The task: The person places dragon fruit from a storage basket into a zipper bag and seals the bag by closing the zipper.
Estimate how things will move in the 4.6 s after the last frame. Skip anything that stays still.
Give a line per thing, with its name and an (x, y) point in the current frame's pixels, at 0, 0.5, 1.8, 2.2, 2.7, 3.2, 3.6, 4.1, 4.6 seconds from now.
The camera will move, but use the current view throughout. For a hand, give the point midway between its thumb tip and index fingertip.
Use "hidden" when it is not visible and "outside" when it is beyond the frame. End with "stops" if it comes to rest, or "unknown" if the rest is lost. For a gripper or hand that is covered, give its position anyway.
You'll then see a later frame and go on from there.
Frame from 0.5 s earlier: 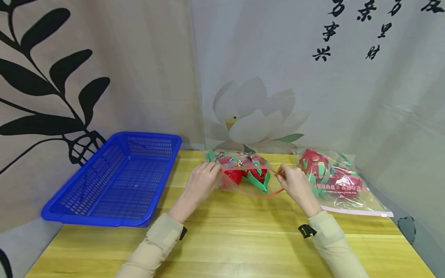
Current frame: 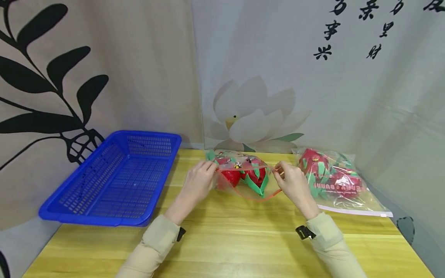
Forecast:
left hand: (213, 170) (237, 187) (259, 178) (258, 175) (251, 183) (204, 180) (201, 190) (203, 195) (205, 178)
right hand: (271, 170) (264, 165) (267, 162) (267, 162) (266, 166) (256, 202) (256, 217) (257, 213) (257, 208)

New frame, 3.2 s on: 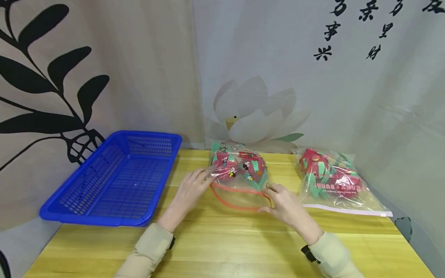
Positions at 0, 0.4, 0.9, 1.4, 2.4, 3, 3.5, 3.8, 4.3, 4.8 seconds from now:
left hand: (205, 180) (202, 190) (204, 195) (206, 178) (203, 183) (203, 185) (199, 184) stops
right hand: (256, 202) (257, 216) (257, 213) (258, 208) (259, 186) (204, 184) (207, 185) (225, 183) (250, 189) unknown

